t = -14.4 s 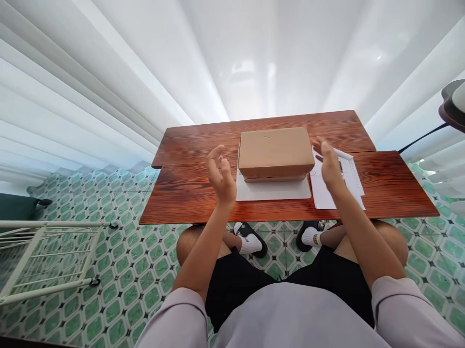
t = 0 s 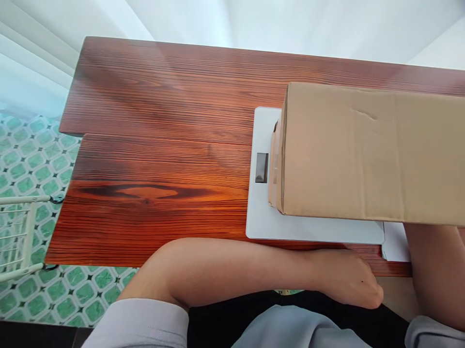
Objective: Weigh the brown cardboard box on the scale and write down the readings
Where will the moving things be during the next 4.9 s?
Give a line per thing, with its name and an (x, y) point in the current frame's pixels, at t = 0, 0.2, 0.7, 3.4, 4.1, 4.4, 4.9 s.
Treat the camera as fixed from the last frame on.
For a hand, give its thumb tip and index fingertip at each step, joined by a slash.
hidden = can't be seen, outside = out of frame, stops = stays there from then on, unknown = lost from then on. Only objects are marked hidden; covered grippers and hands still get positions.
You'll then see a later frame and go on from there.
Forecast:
brown cardboard box: (374, 155) (374, 155) (374, 155) (320, 137) (167, 153) (165, 162) (156, 163)
left hand: (361, 278)/(355, 293) (357, 277)/(351, 289) (351, 276)/(346, 280) (262, 173)/(257, 127) outside/(12, 189) (11, 240)/(44, 199) outside

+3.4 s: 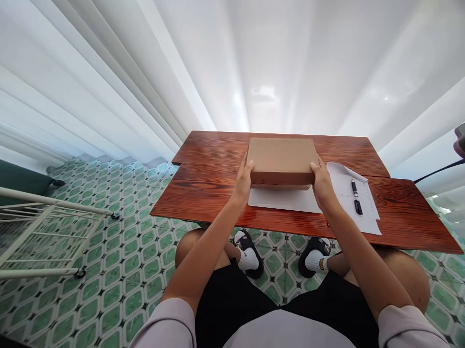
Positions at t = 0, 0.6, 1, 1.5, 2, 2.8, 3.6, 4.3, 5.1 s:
brown cardboard box: (282, 160) (211, 169) (207, 175) stops
black pen: (356, 197) (356, 197) (356, 197) (356, 197) (356, 197) (355, 197) (393, 190) (386, 191) (385, 189)
left hand: (251, 161)/(252, 153) (175, 176)/(180, 168) (173, 183)/(177, 177) (171, 183)/(158, 173) (257, 178)/(264, 158) (358, 240)/(374, 241) (351, 240)/(362, 232) stops
right hand: (308, 163)/(307, 150) (231, 164)/(237, 152) (223, 171)/(230, 157) (228, 171)/(237, 158) (310, 164)/(307, 160) (352, 189)/(350, 187) (371, 179)/(360, 188) (354, 187)/(362, 197) (354, 188)/(363, 197)

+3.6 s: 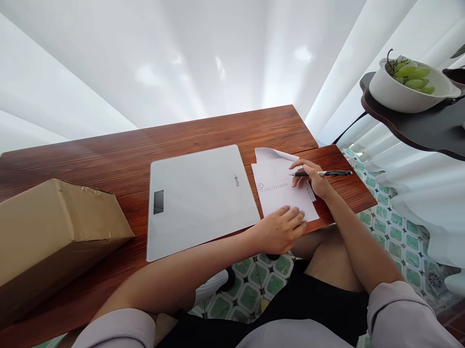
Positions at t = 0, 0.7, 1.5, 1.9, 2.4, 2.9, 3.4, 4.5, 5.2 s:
black pen: (322, 173) (317, 173) (316, 170) (316, 171) (317, 170) (280, 172) (279, 173) (283, 171) (283, 171)
left hand: (296, 239)/(305, 223) (295, 238)/(305, 223) (296, 238)/(304, 223) (296, 238)/(305, 223) (296, 238)/(305, 223) (297, 237)/(305, 223) (298, 236)/(306, 223) (143, 274)/(157, 240) outside
right hand: (301, 164)/(294, 174) (288, 175)/(298, 183) (289, 175)/(299, 183) (289, 174)/(299, 183) (290, 173)/(300, 182) (292, 169)/(290, 162) (292, 170)/(288, 165) (209, 190)/(207, 196) (65, 210)/(89, 180)

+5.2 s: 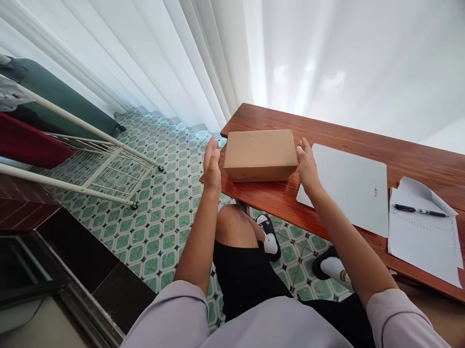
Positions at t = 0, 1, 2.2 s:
brown cardboard box: (261, 156) (259, 153) (359, 156)
left hand: (218, 148)/(215, 136) (230, 156)/(233, 145) (324, 150)/(328, 145)
right hand: (298, 146)/(300, 136) (290, 152)/(289, 141) (417, 173)/(417, 153)

